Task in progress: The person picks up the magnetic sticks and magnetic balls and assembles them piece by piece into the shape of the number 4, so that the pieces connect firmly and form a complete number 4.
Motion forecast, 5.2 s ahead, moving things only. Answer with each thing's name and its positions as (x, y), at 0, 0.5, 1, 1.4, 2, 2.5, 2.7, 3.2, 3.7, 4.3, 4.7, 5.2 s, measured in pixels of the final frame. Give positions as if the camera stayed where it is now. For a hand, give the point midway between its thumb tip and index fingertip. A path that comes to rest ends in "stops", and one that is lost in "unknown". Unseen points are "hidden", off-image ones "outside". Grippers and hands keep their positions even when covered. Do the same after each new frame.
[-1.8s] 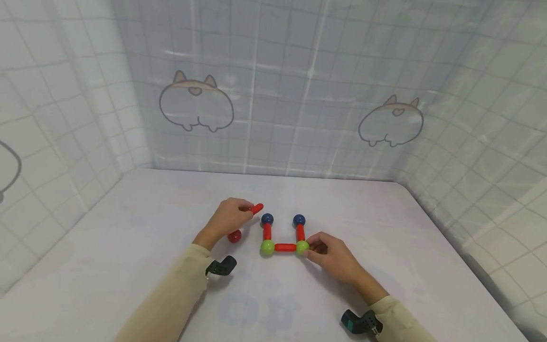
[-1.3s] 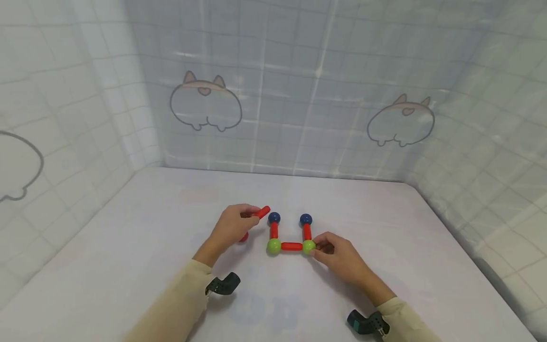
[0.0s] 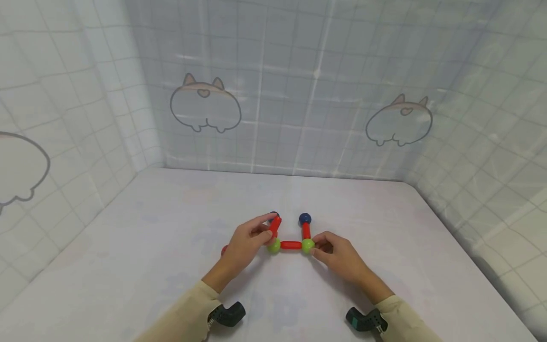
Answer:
red magnetic stick: (275, 225) (279, 231) (287, 241) (300, 255) (304, 260) (304, 259) (305, 259) (307, 258) (308, 261) stops
left hand: (267, 225) (273, 231) (283, 242) (296, 256) (301, 266) stops

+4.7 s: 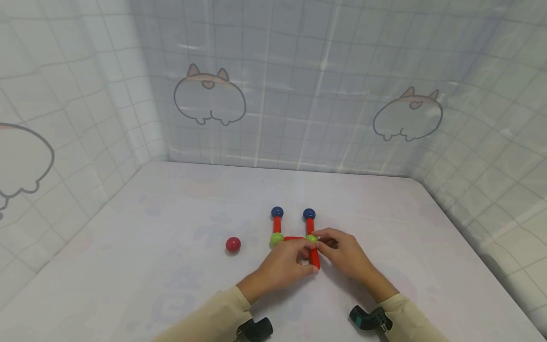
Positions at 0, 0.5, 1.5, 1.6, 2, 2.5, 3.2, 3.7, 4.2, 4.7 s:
left hand: (311, 261) (308, 261) (306, 265) (306, 266) (292, 253) (244, 226) (225, 230) (226, 242) (225, 245) (231, 244)

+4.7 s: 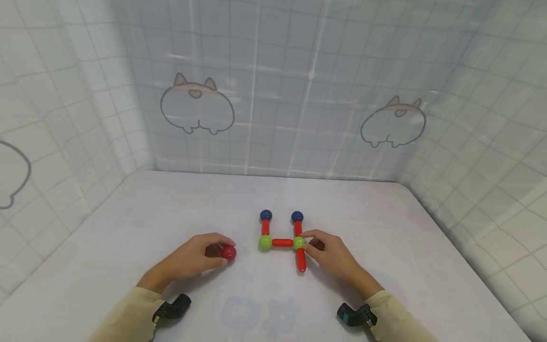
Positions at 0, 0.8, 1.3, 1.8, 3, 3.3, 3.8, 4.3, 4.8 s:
red magnetic ball: (228, 253) (245, 257) (263, 258) (277, 261) (301, 280) (303, 280) stops
left hand: (222, 256) (238, 261) (257, 260) (275, 264) (298, 283) (300, 286) stops

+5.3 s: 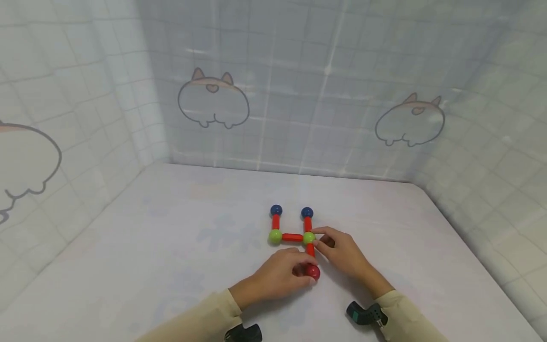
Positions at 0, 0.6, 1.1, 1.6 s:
left hand: (310, 277) (310, 275) (295, 260) (274, 242)

